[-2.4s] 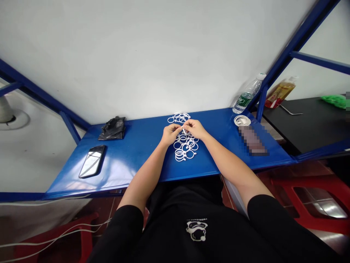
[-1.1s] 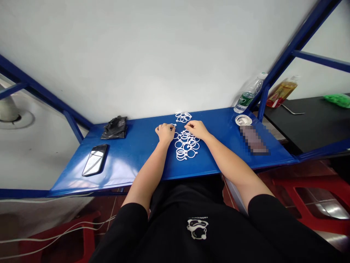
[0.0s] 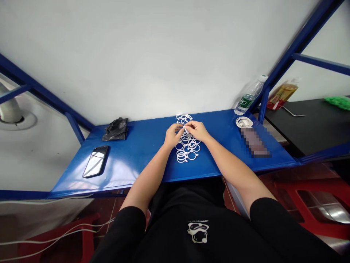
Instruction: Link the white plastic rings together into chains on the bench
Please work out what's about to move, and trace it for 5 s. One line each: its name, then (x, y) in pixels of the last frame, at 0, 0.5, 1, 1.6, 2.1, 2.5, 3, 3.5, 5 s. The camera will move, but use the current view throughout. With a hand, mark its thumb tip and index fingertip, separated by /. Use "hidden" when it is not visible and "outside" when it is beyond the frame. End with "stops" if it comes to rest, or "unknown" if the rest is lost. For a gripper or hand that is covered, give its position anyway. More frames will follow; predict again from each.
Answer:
white plastic ring: hidden hidden hidden (191, 120) (192, 118) (186, 122) (182, 129) stops
right hand: (185, 127)/(184, 127) (185, 127)/(184, 128) (193, 125)/(191, 121) (194, 127)/(190, 124) (195, 120)/(194, 122) (187, 123)/(187, 125) (183, 130)/(181, 127) (185, 126)/(184, 124) (196, 124)/(193, 123)

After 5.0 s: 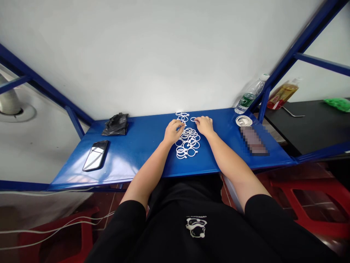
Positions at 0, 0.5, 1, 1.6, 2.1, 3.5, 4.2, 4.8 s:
white plastic ring: (194, 119) (185, 124) (184, 126) (184, 129) (184, 128) hidden hidden hidden
left hand: (183, 125)/(185, 125) (181, 123)/(180, 116) (183, 124)/(185, 124) (184, 125)/(183, 127) (182, 125)/(183, 127) (187, 130)/(188, 128) (185, 126)/(185, 127) (183, 125)/(184, 126)
right hand: (196, 121)/(194, 121) (187, 124)/(183, 123) (185, 123)/(185, 122) (184, 124)/(183, 124) (185, 125)/(183, 124) (186, 122)/(185, 119) (187, 127)/(190, 128) (191, 118)/(191, 122)

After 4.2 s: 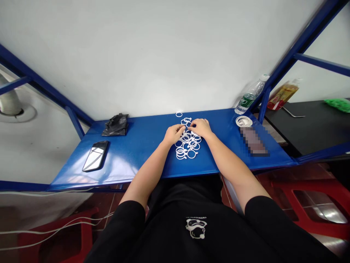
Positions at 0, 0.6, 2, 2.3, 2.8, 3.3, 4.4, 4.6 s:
right hand: (187, 127)/(190, 128) (191, 118)/(191, 123) (186, 124)/(183, 125) stops

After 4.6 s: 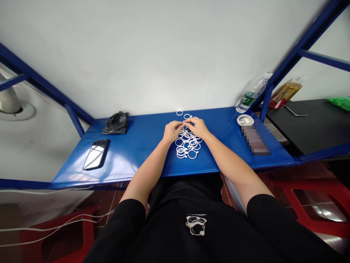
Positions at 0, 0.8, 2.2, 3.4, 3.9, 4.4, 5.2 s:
white plastic ring: (187, 117) (187, 117) (184, 124) (184, 127) (184, 126) (190, 118) hidden
left hand: (185, 124)/(184, 124) (183, 123)/(183, 124) (183, 124)/(184, 122) (183, 124)/(183, 125) (182, 124)/(183, 124) (182, 125)/(183, 123) (177, 117)/(178, 117)
right hand: (186, 124)/(183, 123) (189, 120)/(185, 119) (187, 124)/(183, 119) (186, 124)/(184, 125) (186, 124)/(184, 125) (191, 117)/(191, 117) (187, 127)/(185, 125)

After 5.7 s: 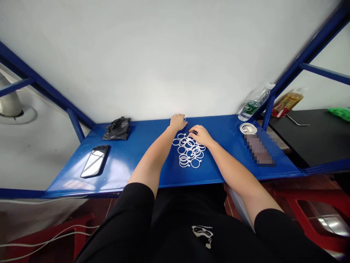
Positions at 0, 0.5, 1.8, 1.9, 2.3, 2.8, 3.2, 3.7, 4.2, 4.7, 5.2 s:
white plastic ring: (184, 119) (182, 125) (190, 134) (190, 134) (190, 134) (194, 133) hidden hidden hidden hidden hidden
white plastic ring: hidden hidden (183, 126) (183, 126) (183, 126) (183, 126) (182, 130) (181, 129) (187, 132) (189, 134) (189, 135)
left hand: (187, 122)/(185, 117) (182, 128)/(183, 128) (188, 129)/(188, 131) (188, 129)/(188, 131) (188, 129)/(188, 132) (183, 130)/(183, 127) (184, 131)/(183, 133) (183, 131)/(181, 127) (186, 131)/(188, 128) (187, 131)/(189, 131) (187, 131)/(188, 132)
right hand: (190, 134)/(188, 133) (189, 133)/(188, 132) (191, 129)/(189, 131) (191, 129)/(189, 131) (191, 129)/(189, 131) (195, 128)/(194, 130) (192, 131)/(192, 133) (192, 130)/(190, 129) (190, 130)/(186, 129) stops

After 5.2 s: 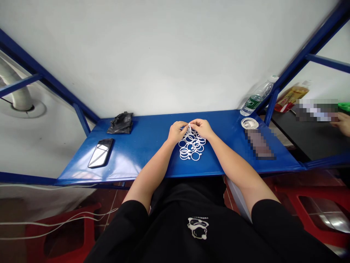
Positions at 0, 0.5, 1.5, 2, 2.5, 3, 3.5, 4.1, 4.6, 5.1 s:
pile of white plastic rings: (191, 145) (191, 145) (191, 145) (191, 145) (191, 145) (191, 145) (192, 139) (192, 125) (190, 124) (190, 123)
left hand: (188, 125)/(189, 126) (187, 126)/(190, 127) (188, 124)/(189, 126) (188, 124)/(189, 126) (185, 121)/(187, 121) (185, 128)/(183, 120) (193, 164)/(188, 134) (193, 139)/(189, 121) (190, 134)/(185, 119) (187, 131)/(185, 123)
right hand: (189, 124)/(189, 124) (190, 125)/(189, 126) (190, 124)/(188, 123) (190, 124)/(188, 123) (195, 119)/(193, 120) (191, 137)/(190, 117) (194, 156)/(191, 131) (188, 135)/(189, 119) (191, 131)/(189, 121) (198, 128)/(193, 127)

